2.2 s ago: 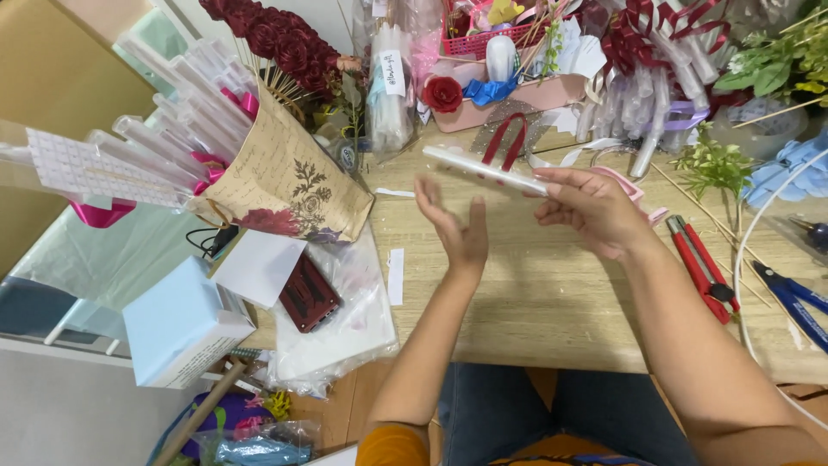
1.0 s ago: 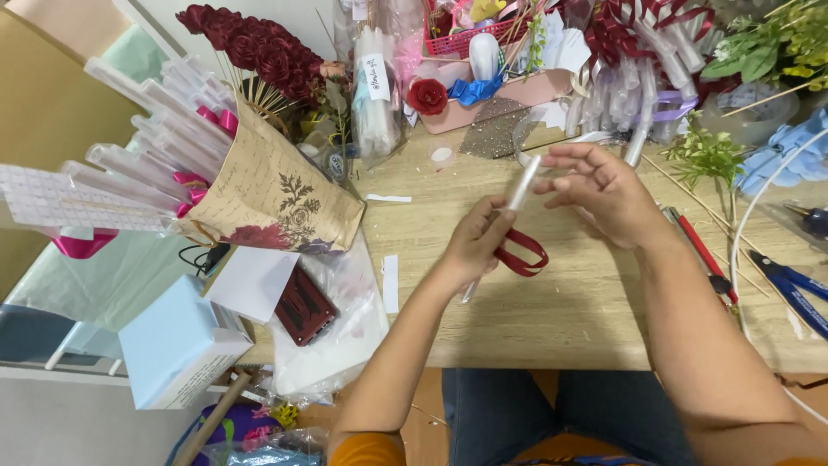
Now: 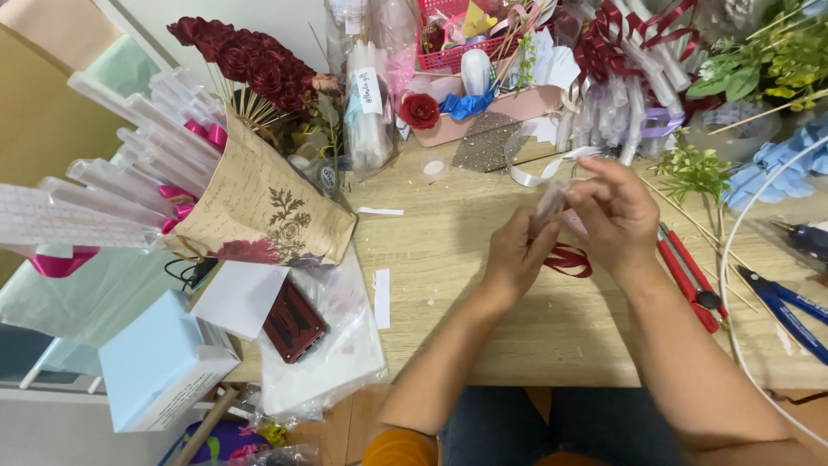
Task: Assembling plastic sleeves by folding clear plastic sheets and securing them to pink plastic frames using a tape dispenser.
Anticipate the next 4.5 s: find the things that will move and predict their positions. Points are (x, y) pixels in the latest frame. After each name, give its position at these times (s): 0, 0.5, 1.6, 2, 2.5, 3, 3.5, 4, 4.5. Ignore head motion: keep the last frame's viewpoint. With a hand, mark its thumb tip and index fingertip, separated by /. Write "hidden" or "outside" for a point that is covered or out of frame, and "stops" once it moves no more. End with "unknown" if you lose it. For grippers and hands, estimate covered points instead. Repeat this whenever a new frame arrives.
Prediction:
clear plastic-wrapped white stick with red ribbon: (542, 216) (521, 225) (549, 263) stops
pink tape dispenser: (574, 221) (574, 221) (588, 215) (588, 213) (577, 210) (572, 204) (569, 203) (569, 209) (569, 211)
left hand: (556, 226)/(543, 229) (536, 226)/(528, 235) (581, 272)/(574, 262) (579, 273)/(561, 273) (577, 274)/(555, 272) (577, 273)/(557, 269) (575, 272)/(569, 265) (575, 271)/(563, 268) (574, 271)/(561, 271)
right hand: (571, 192)/(582, 160) (544, 210)/(533, 201) (623, 263)/(642, 192) (634, 209)/(624, 224) (625, 211)/(623, 224) (623, 210)/(616, 218) (627, 211)/(621, 212) (646, 224)/(644, 235) (639, 227)/(643, 238)

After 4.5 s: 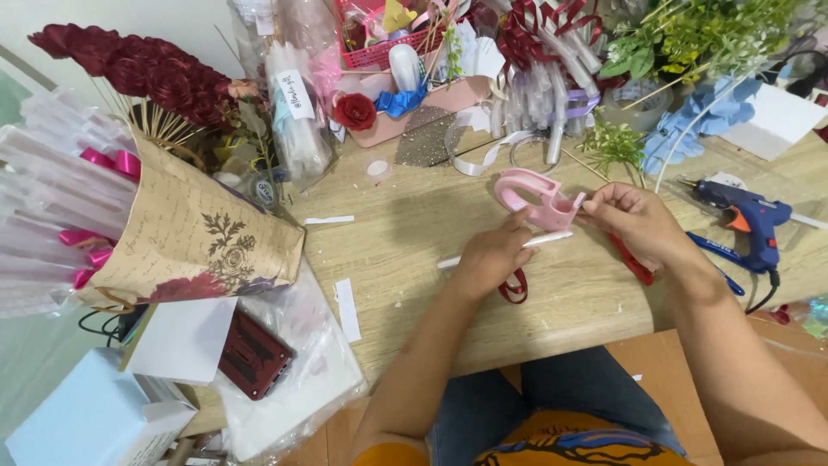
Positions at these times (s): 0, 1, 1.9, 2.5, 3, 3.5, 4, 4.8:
clear plastic-wrapped white stick with red ribbon: (505, 249) (510, 249) (499, 225) (466, 198) (473, 204) (470, 194) (474, 197) (487, 234)
left hand: (532, 252)/(520, 253) (538, 253)/(527, 253) (516, 218)/(528, 205) (484, 196)/(482, 223) (496, 205)/(489, 224) (483, 200)/(481, 219) (485, 201)/(483, 222) (499, 222)/(503, 232)
right hand: (585, 203)/(590, 212) (587, 203)/(593, 205) (636, 178)/(659, 171) (472, 199)/(482, 163) (479, 184)/(508, 133) (497, 203)/(493, 195) (489, 190)/(490, 185) (497, 218)/(477, 204)

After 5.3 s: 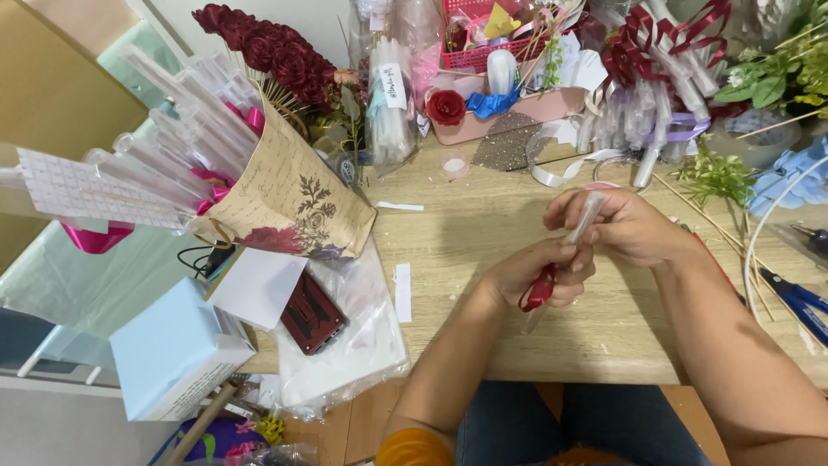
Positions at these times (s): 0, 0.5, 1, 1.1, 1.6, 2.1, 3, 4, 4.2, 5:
clear plastic-wrapped white stick with red ribbon: (565, 256) (481, 210) (495, 214) (495, 212) (487, 211) (503, 207) (507, 184) (547, 175) (537, 178) (554, 182)
left hand: (576, 247)/(577, 266) (463, 185)/(472, 199) (458, 195)/(479, 203) (453, 194)/(478, 201) (451, 193)/(471, 203) (470, 193)/(482, 196) (561, 204)/(568, 199) (576, 216)/(586, 226) (571, 215)/(582, 215) (572, 212)/(568, 226)
right hand: (583, 236)/(570, 226) (563, 240)/(563, 194) (534, 237)/(535, 221) (533, 231)/(536, 220) (550, 219)/(541, 215) (573, 210)/(565, 202) (568, 209)/(575, 184) (574, 206)/(573, 202) (584, 200)/(584, 201) (551, 205)/(570, 189)

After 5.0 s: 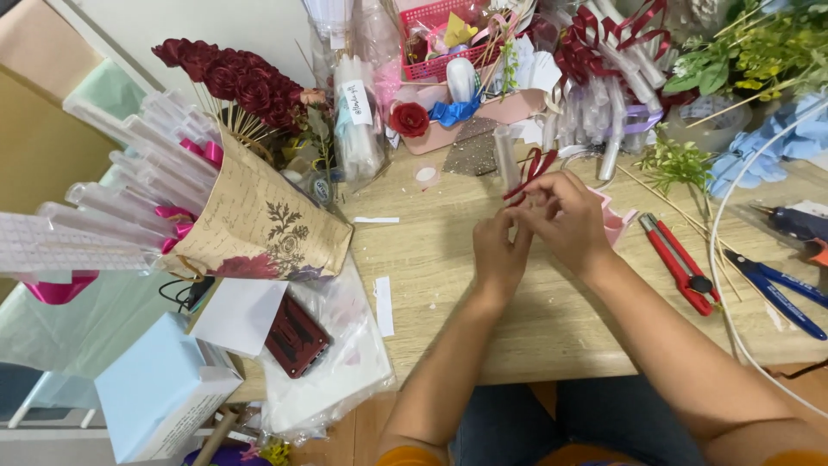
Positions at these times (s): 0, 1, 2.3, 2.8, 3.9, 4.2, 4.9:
clear plastic-wrapped white stick with red ribbon: (512, 184) (507, 175) (448, 196) (450, 206) (468, 181) (532, 177) (518, 175)
pink tape dispenser: (607, 215) (607, 215) (607, 215) (607, 215) (585, 215) (586, 216) (573, 229)
left hand: (532, 212)/(532, 225) (532, 211)/(538, 217) (477, 193)/(476, 190) (479, 201)/(475, 201) (533, 214)/(538, 216) (577, 233)/(588, 227) (563, 230)/(575, 228)
right hand: (511, 207)/(528, 189) (523, 197)/(520, 202) (518, 207)/(520, 196) (521, 204)/(525, 188) (616, 186)/(621, 176) (618, 207)/(620, 210) (593, 245)/(589, 219)

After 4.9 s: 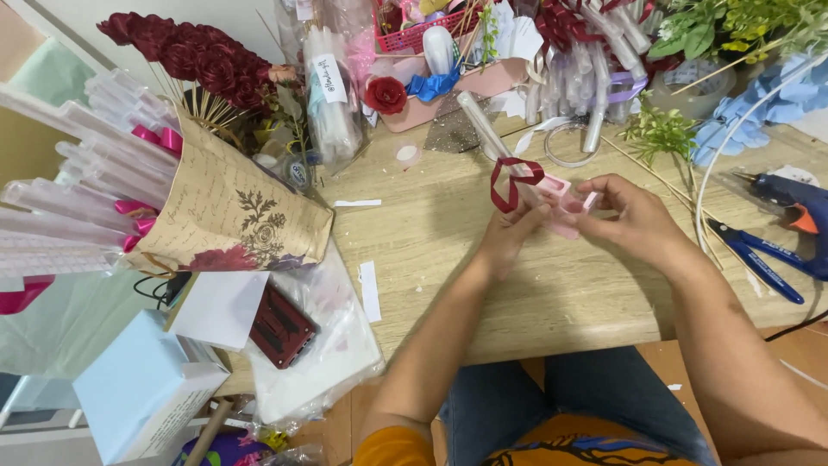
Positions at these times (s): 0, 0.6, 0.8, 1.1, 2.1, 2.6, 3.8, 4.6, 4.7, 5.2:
clear plastic-wrapped white stick with red ribbon: (499, 151) (499, 151) (499, 151) (499, 156) (499, 157) (500, 155) (502, 150) (512, 136) (509, 136) (479, 135)
left hand: (547, 207)/(559, 204) (546, 212)/(555, 212) (546, 211)/(556, 207) (548, 211)/(557, 201) (548, 209)/(549, 212) (548, 210)/(558, 195) (547, 210)/(560, 201) (543, 205)/(554, 203) (542, 205)/(552, 205) (529, 191)/(532, 191)
right hand: (578, 222)/(573, 195) (570, 192)/(577, 206) (572, 192)/(573, 201) (572, 197)/(571, 198) (589, 192)/(587, 199) (598, 200)/(597, 215) (598, 206)/(594, 208) (597, 209)/(596, 211) (599, 210)/(595, 213) (563, 222)/(603, 189)

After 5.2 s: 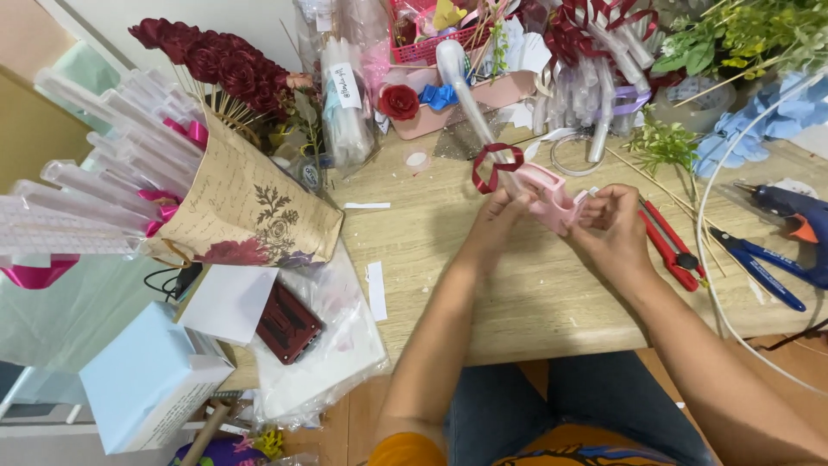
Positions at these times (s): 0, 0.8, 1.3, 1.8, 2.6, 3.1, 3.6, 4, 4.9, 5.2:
clear plastic-wrapped white stick with red ribbon: (486, 140) (499, 129) (501, 127) (502, 126) (485, 124) (465, 125) (478, 137) (503, 179) (506, 297) (518, 277)
pink tape dispenser: (550, 198) (546, 193) (503, 204) stops
left hand: (534, 194)/(536, 195) (530, 198)/(520, 178) (521, 199)/(504, 173) (516, 194)/(500, 166) (522, 194)/(504, 162) (510, 189)/(493, 160) (523, 196)/(514, 189) (570, 225)/(543, 190) (539, 312)/(526, 296) (546, 300)/(531, 290)
right hand: (566, 227)/(605, 196) (568, 200)/(568, 191) (522, 193)/(523, 189) (515, 187)/(529, 184) (517, 185)/(517, 174) (519, 195)/(502, 171) (534, 216)/(514, 180) (531, 212)/(533, 197) (565, 329)/(558, 305) (577, 324)/(566, 307)

